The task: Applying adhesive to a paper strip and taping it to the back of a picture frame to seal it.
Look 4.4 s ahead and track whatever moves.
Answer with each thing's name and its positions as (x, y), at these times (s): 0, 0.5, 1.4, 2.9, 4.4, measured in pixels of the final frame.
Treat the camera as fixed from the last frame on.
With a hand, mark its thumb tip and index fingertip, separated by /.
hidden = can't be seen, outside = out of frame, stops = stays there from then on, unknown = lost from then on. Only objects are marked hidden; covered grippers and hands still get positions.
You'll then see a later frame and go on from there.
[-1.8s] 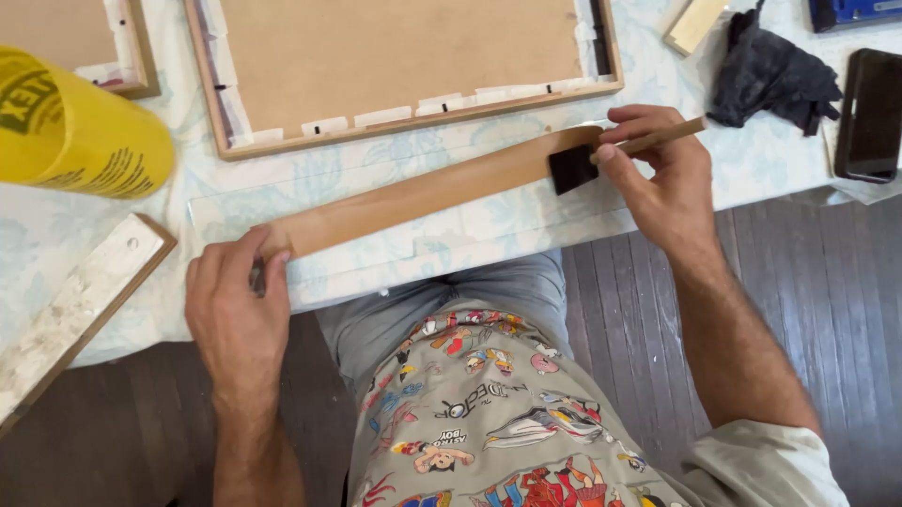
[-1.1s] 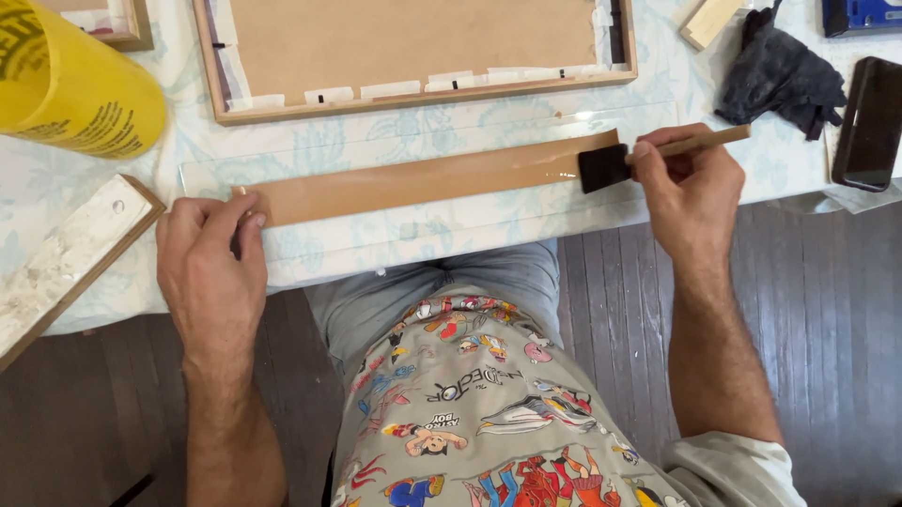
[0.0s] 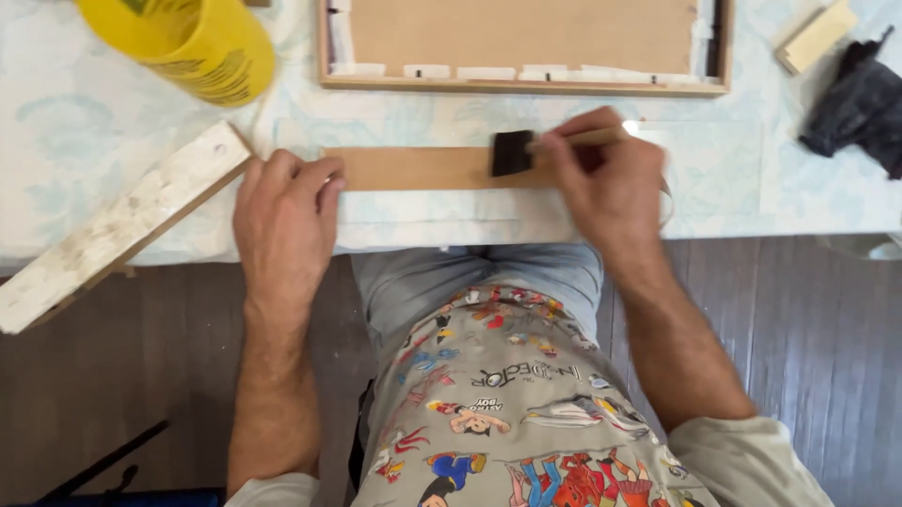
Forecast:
black foam brush with wooden handle: (557, 144) (748, 155) (539, 147) (751, 170) (299, 152)
left hand: (339, 184)/(338, 169) (336, 183)/(340, 165) (337, 183)/(334, 168) (334, 183)/(336, 174) (613, 222)/(625, 236)
right hand: (539, 140)/(552, 137) (760, 139)/(772, 144) (518, 145)/(535, 140) (763, 154)/(781, 159) (295, 161)/(315, 154)

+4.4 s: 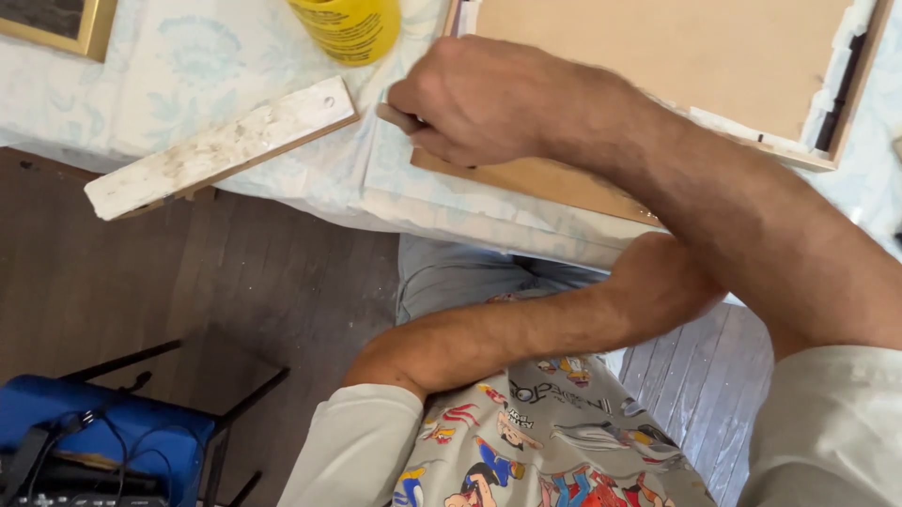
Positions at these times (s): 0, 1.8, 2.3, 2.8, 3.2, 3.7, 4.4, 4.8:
brown paper strip: (571, 186) (578, 189) (578, 189) (578, 189) (578, 189) (578, 196) (612, 178) (651, 133)
black foam brush with wooden handle: (400, 120) (331, 121) (338, 49) outside stops
left hand: (690, 266)/(699, 284) (664, 302)/(662, 309) (525, 246)/(477, 244) (413, 148)/(431, 131) (410, 134)/(447, 126) (479, 190)/(479, 165) (482, 211)/(466, 141) (454, 136)/(452, 128)
right hand: (418, 125)/(436, 124) (317, 154)/(327, 143) unknown

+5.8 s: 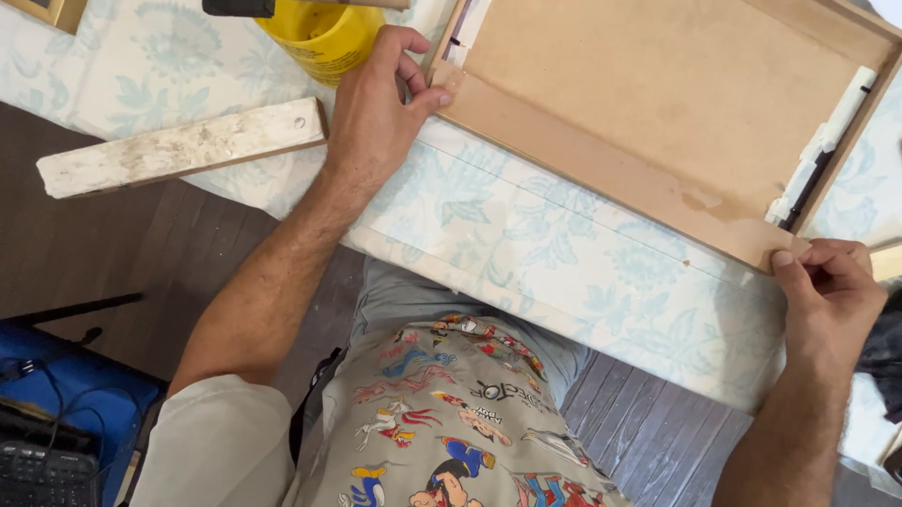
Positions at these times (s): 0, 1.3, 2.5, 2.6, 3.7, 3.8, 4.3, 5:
brown paper strip: (609, 170) (612, 171) (611, 178) (608, 178) (596, 167) (592, 166) (589, 164) (599, 167)
left hand: (448, 98)/(425, 55) (537, 231)/(505, 124) (518, 216)/(474, 112) (538, 231)/(505, 127) (649, 333)/(671, 225) (648, 329)/(674, 227) (676, 340)/(711, 247) (687, 347)/(730, 259)
right hand: (780, 254)/(795, 255) (779, 254)/(799, 260) (781, 257)/(800, 263) (780, 255)/(798, 260) (786, 247)/(799, 254) (785, 246)/(798, 254) (782, 250)/(800, 254) (829, 253)/(837, 244)

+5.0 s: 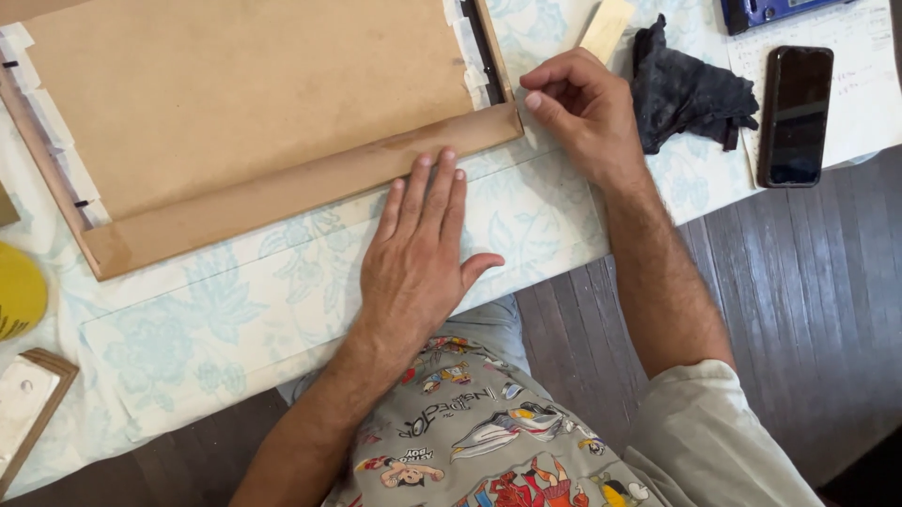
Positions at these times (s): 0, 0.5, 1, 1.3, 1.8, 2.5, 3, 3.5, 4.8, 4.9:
black cloth rag: (688, 96) (688, 96) (688, 96) (688, 96) (688, 96) (688, 96) (685, 88) (570, 96) (480, 295) (482, 304)
left hand: (505, 261)/(459, 171) (528, 255)/(487, 165) (263, 320)/(179, 276) (60, 421)/(69, 455) (7, 432)/(50, 455) (37, 407)/(72, 437) (41, 430)/(99, 437) (384, 284)/(347, 210) (510, 293)/(482, 278) (500, 293)/(473, 281)
right hand: (526, 95)/(527, 82) (504, 131)/(515, 96) (512, 137)/(524, 60) (470, 168)/(413, 29) (167, 268)/(10, 162) (468, 163)/(423, 14) (683, 102)/(714, 63) (622, 100)/(640, 97) (588, 325)/(493, 157) (533, 322)/(485, 236)

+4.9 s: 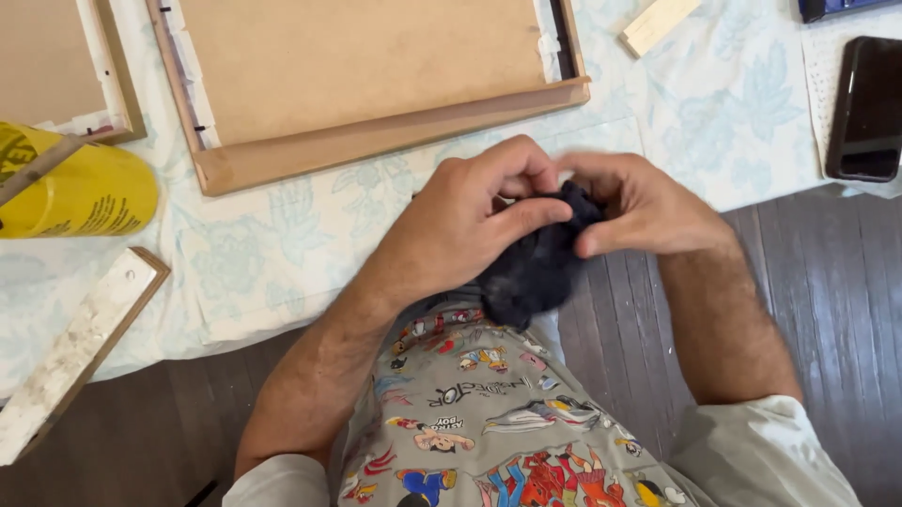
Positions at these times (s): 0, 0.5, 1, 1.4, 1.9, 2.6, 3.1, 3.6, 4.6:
black cloth rag: (536, 261) (538, 240) (362, 237) (294, 245) (499, 195) (548, 192) (291, 242) (385, 234) (719, 134)
left hand: (567, 210)/(543, 197) (360, 192)/(351, 183) (192, 188)/(196, 204) (200, 191)/(204, 200) (196, 190)/(203, 200) (201, 195)/(203, 215) (189, 198)/(195, 214) (170, 198)/(181, 214) (320, 202)/(318, 188)
right hand: (593, 248)/(551, 178) (525, 213)/(537, 204) (288, 192)/(308, 185) (235, 191)/(248, 185) (486, 130)/(509, 128) (516, 124)/(538, 118) (266, 182)/(265, 180) (351, 167)/(355, 151) (715, 73)/(735, 78)

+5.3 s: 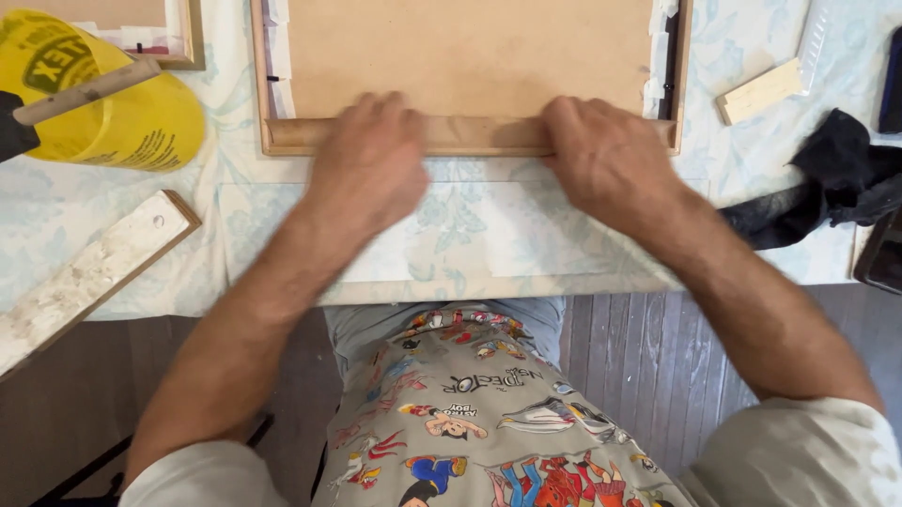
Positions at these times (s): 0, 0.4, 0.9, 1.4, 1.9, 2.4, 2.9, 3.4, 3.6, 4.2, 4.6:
small pale wooden block: (761, 92) (761, 92) (761, 92) (761, 92) (761, 92) (566, 125) (547, 136) (358, 139) (284, 141) (318, 134) (448, 133)
left hand: (406, 152)/(409, 139) (325, 164)/(269, 127) (287, 167)/(254, 150) (282, 162)/(253, 129) (287, 157)/(272, 134) (279, 164)/(270, 133) (281, 162)/(266, 133) (274, 158)/(263, 109) (267, 156)/(270, 123) (295, 149)/(289, 125) (435, 134)/(425, 144)
right hand: (545, 131)/(561, 136) (605, 157)/(654, 133) (570, 139)/(600, 124) (338, 134)/(353, 115) (766, 111)/(770, 60) (592, 130)/(589, 102) (568, 138)/(561, 127) (376, 143)/(366, 127) (303, 136)/(297, 128) (569, 89)/(593, 22) (650, 181)/(697, 87)

